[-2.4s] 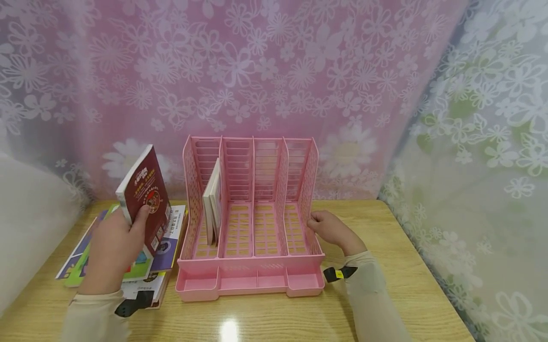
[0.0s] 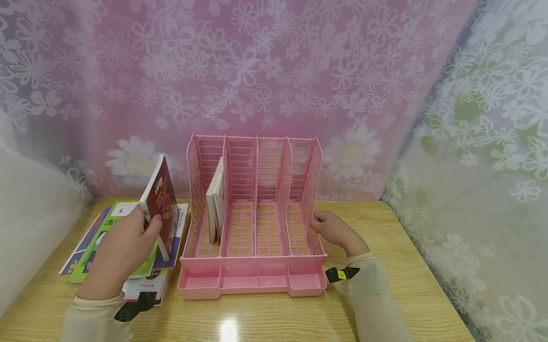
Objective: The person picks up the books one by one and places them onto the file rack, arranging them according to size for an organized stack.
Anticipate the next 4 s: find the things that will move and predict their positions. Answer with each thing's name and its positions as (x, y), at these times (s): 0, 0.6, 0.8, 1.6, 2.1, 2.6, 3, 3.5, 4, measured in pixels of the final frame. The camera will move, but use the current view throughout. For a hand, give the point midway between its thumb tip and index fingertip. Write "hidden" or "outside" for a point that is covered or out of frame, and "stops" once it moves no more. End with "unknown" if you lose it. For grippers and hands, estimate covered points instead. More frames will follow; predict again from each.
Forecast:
dark red book: (160, 206) (160, 206) (160, 206) (154, 204) (139, 178) (140, 168) (177, 174) (188, 181) (198, 192)
left hand: (164, 215) (163, 215) (165, 211) (156, 207) (141, 196) (144, 193) (178, 206) (192, 216) (201, 224)

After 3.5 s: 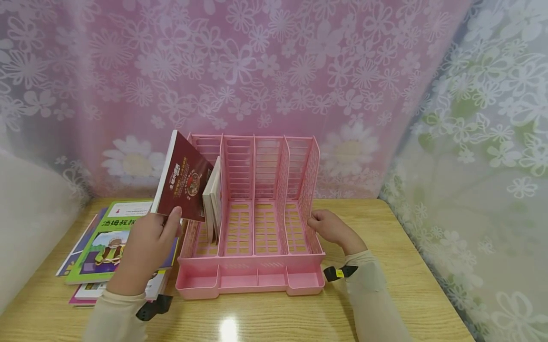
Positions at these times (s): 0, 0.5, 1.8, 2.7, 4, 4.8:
dark red book: (185, 181) (195, 191) (204, 201) stops
left hand: (189, 216) (198, 224) (208, 223) (212, 225) (201, 224) (196, 233)

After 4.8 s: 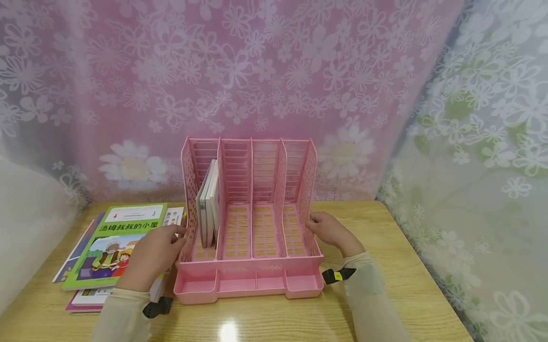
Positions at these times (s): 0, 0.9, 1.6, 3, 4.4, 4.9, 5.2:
green book: (117, 244) (117, 244) (116, 244) (131, 193) (136, 203) (150, 205) (151, 200)
left hand: (194, 236) (161, 229) (152, 233) (129, 199) (148, 212) (161, 214) (158, 214)

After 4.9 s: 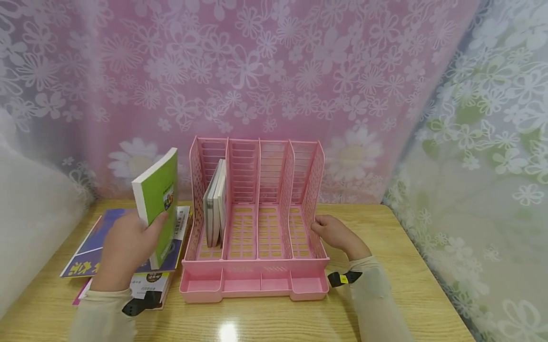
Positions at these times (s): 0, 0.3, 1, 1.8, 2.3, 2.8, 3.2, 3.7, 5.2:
green book: (159, 203) (160, 198) (159, 200) (157, 200) (159, 200) (152, 197) (140, 180) (111, 168) (177, 177)
left hand: (168, 213) (166, 212) (154, 212) (160, 201) (162, 207) (149, 202) (140, 193) (119, 192) (172, 210)

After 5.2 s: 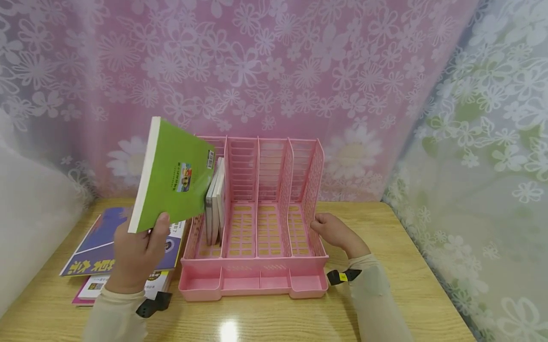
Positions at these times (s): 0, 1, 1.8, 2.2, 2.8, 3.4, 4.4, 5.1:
green book: (175, 176) (193, 201) (196, 204) (207, 205) (205, 197) stops
left hand: (170, 208) (194, 217) (192, 229) (206, 248) (208, 236) (208, 232) (197, 229) (199, 235)

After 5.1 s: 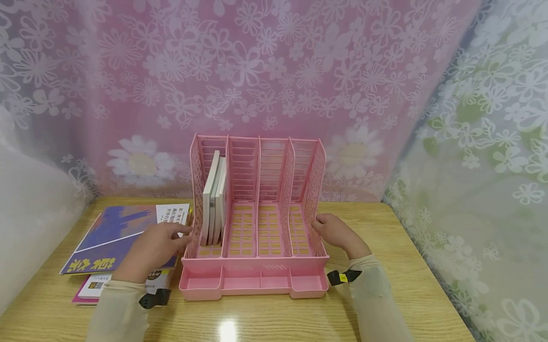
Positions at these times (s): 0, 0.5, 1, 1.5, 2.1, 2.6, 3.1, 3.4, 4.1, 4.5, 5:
thin purple book: (128, 237) (128, 237) (128, 237) (133, 235) (135, 235) (137, 228) (138, 198) (137, 201) (157, 200) (146, 198) (157, 197)
left hand: (200, 234) (179, 239) (181, 251) (181, 249) (183, 244) (171, 230) (137, 200) (123, 192) (161, 221) (153, 224) (164, 214)

